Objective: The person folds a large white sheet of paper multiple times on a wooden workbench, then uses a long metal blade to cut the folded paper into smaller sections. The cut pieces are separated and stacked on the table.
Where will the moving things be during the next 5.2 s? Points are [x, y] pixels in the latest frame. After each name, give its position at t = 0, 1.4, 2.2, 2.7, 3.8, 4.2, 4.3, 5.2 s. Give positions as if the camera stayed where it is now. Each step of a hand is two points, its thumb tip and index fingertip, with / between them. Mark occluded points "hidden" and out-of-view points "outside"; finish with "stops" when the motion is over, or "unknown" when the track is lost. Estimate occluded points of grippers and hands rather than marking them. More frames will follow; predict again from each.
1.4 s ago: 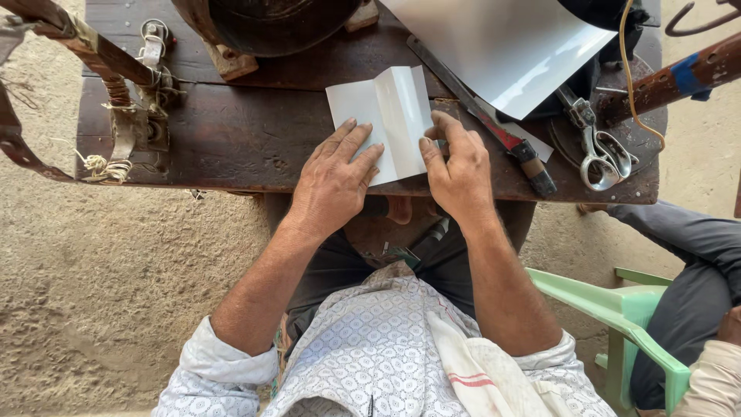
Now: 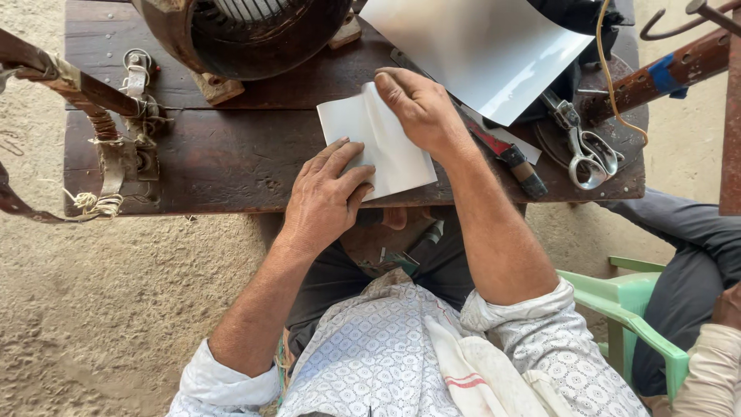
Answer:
small white folded paper sheet: [377, 141] [380, 140] [355, 129] [353, 130] [360, 135] [358, 181] [358, 188] [343, 146]
long metal blade with taped handle: [484, 137] [487, 135] [458, 167] [442, 94] [471, 167] [481, 129] [481, 122] [476, 107]
left hand: [369, 190]/[370, 172] [400, 179]/[384, 126] [366, 187]/[347, 89] [367, 192]/[346, 87] [331, 134]/[353, 83] [356, 219]/[355, 171] [358, 253]/[356, 176] [311, 141]/[291, 99]
right hand: [374, 69]/[369, 67] [403, 56]/[414, 41] [366, 166]/[363, 158] [346, 70]/[347, 63] [376, 212]/[368, 197] [380, 114]/[381, 110] [372, 92]/[375, 86] [381, 164]/[381, 146]

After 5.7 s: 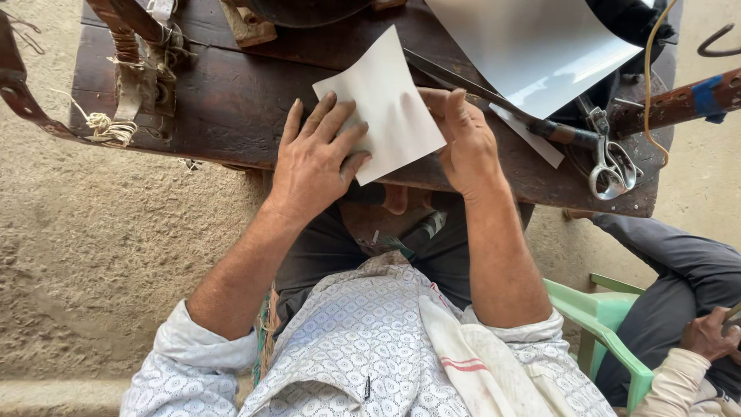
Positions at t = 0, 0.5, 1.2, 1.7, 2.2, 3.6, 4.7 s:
small white folded paper sheet: [382, 107] [359, 113] [350, 103] [357, 104] stops
left hand: [368, 156]/[363, 129] [358, 138]/[352, 125] [364, 149]/[351, 100] [370, 147]/[351, 108] [368, 148]/[348, 102] [366, 150]/[347, 104] [365, 153]/[346, 114]
right hand: [439, 96]/[409, 93] [356, 126]/[365, 82] [355, 107]/[356, 66] [362, 77]/[356, 52] [361, 79]/[353, 52] [365, 80]/[357, 57] [383, 123]/[384, 114]

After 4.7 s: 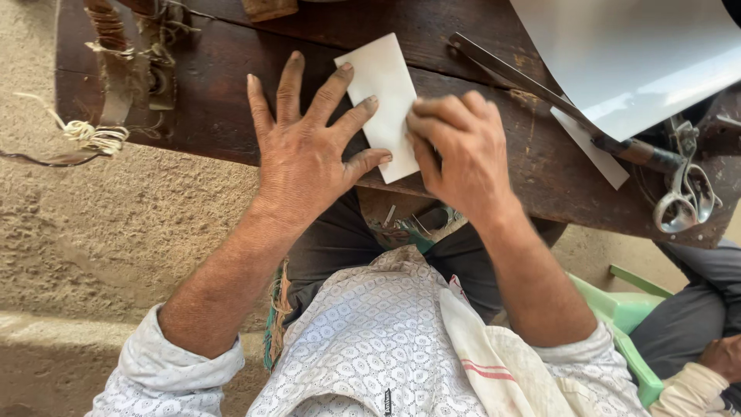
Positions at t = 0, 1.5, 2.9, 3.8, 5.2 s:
small white folded paper sheet: [384, 107] [388, 108] [389, 108] [359, 148] [389, 154]
long metal blade with taped handle: [565, 107] [536, 116] [546, 177] [536, 127] [471, 235]
left hand: [387, 165]/[369, 116] [385, 164]/[386, 127] [377, 156]/[376, 97] [372, 158]/[386, 145] [388, 170]/[400, 154]
right hand: [411, 133]/[414, 123] [421, 103]/[423, 95] [446, 203]/[438, 195] [572, 174]/[601, 153] [503, 280]/[504, 263]

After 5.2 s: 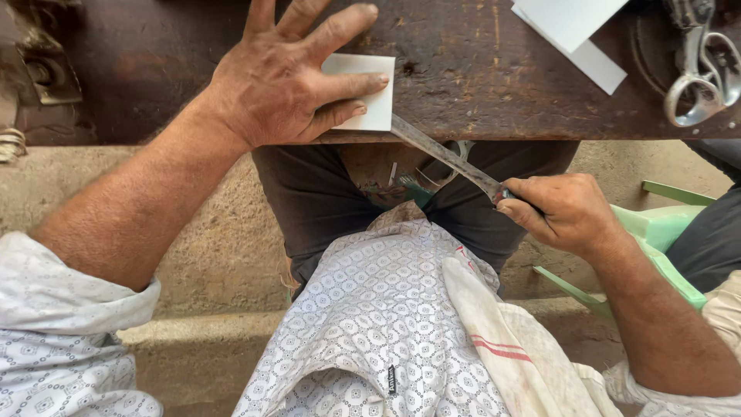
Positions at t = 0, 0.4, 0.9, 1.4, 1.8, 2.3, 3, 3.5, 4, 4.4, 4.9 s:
small white folded paper sheet: [347, 93] [347, 94] [337, 82] [279, 57] [279, 57] [345, 49] [315, 82] [318, 57] [309, 50] stops
white creased paper piece: hidden hidden [331, 83] [167, 41] [162, 45] [186, 61] [74, 70] stops
long metal blade with taped handle: [463, 169] [315, 244] [370, 209] [500, 38] [473, 22] [495, 26] stops
left hand: [347, 110]/[357, 89] [351, 112]/[357, 90] [339, 134]/[344, 22] [239, 84]/outside [233, 80]/outside [260, 106]/[195, 16] [306, 106]/[286, 81] [331, 119]/[309, 84] [309, 87]/[283, 50] [320, 86]/[274, 32] [319, 93]/[271, 28]
right hand: [498, 208]/[498, 190] [335, 259]/[353, 242] [459, 274]/[458, 233] [529, 143]/[556, 111] [469, 99]/[496, 61] [326, 101]/[338, 72] [336, 99]/[325, 5] [322, 43]/[311, 11] [298, 44]/[274, 12] [294, 23]/outside [296, 28]/outside

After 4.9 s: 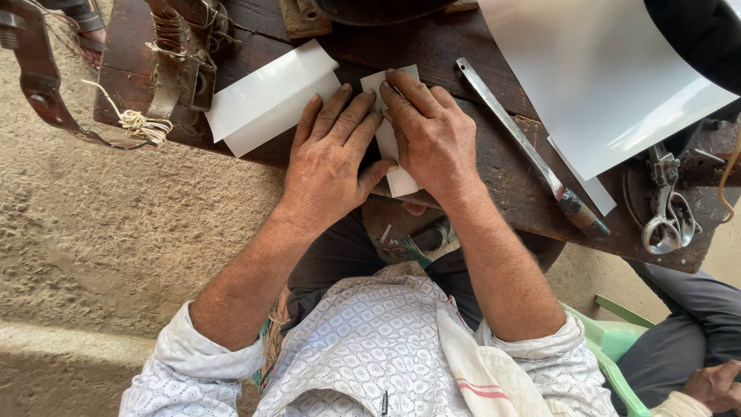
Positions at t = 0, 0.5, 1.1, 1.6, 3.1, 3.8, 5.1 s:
small white folded paper sheet: [390, 134] [387, 134] [391, 140] [390, 144] [391, 143] [401, 132] [411, 141]
long metal blade with taped handle: [530, 151] [530, 151] [530, 151] [530, 151] [530, 151] [530, 151] [542, 192]
left hand: [398, 168]/[378, 113] [401, 177]/[374, 114] [398, 179]/[376, 114] [397, 181]/[375, 119] [383, 182]/[367, 124] [391, 184]/[386, 141] [401, 198]/[396, 158]
right hand: [395, 118]/[386, 87] [391, 117]/[383, 87] [395, 116]/[387, 91] [397, 118]/[390, 96] [405, 147]/[396, 131] [464, 147]/[471, 130] [466, 119]/[468, 118]

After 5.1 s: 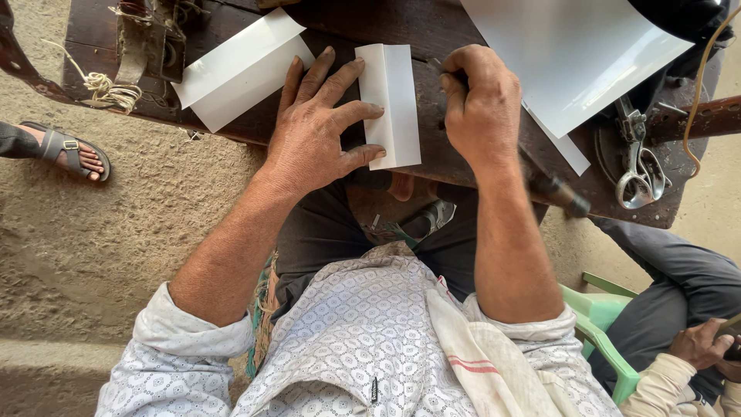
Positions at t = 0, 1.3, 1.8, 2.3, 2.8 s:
long metal blade with taped handle: [519, 148] [490, 65] [501, 87] [506, 133] [529, 139]
left hand: [382, 160]/[374, 120] [381, 150]/[368, 111] [375, 151]/[365, 70] [371, 127]/[374, 102] [379, 195]/[382, 107]
right hand: [440, 73]/[441, 72] [391, 34]/[391, 30] [390, 39]/[386, 34] [401, 165]/[394, 153] [425, 145]/[422, 145]

